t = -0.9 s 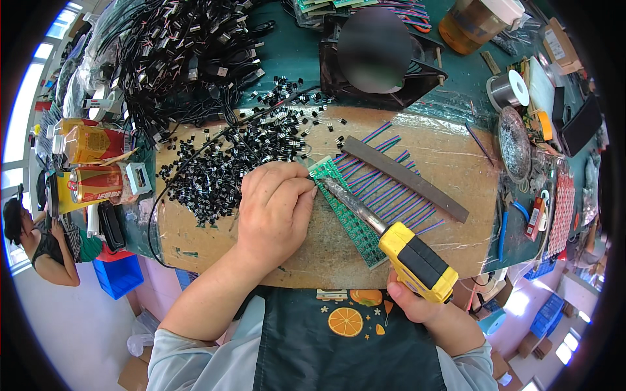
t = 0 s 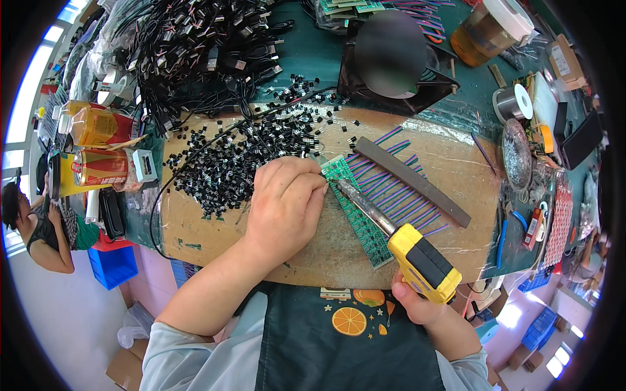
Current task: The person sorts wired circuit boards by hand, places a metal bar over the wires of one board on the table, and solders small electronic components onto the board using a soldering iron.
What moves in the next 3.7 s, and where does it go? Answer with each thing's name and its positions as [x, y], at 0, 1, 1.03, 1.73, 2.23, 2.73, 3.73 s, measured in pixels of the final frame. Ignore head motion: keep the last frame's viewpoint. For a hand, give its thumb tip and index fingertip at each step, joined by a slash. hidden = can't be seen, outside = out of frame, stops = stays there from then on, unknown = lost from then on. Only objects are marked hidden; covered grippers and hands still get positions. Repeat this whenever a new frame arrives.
yellow and black soldering gun: [418, 256] [453, 260] [465, 259] [543, 226] [480, 253] [472, 253] [412, 251]
left hand: [319, 187]/[320, 182] [325, 192]/[327, 188] [323, 192]/[324, 188] [319, 186]/[321, 183] [315, 187]/[315, 183] [257, 158]/[254, 151] [365, 288]/[378, 276]
right hand: [388, 289]/[394, 275] [413, 292]/[426, 258] [426, 288]/[438, 254] [521, 241]/[530, 221] [448, 276]/[458, 236] [433, 276]/[445, 237] [376, 283]/[385, 251]

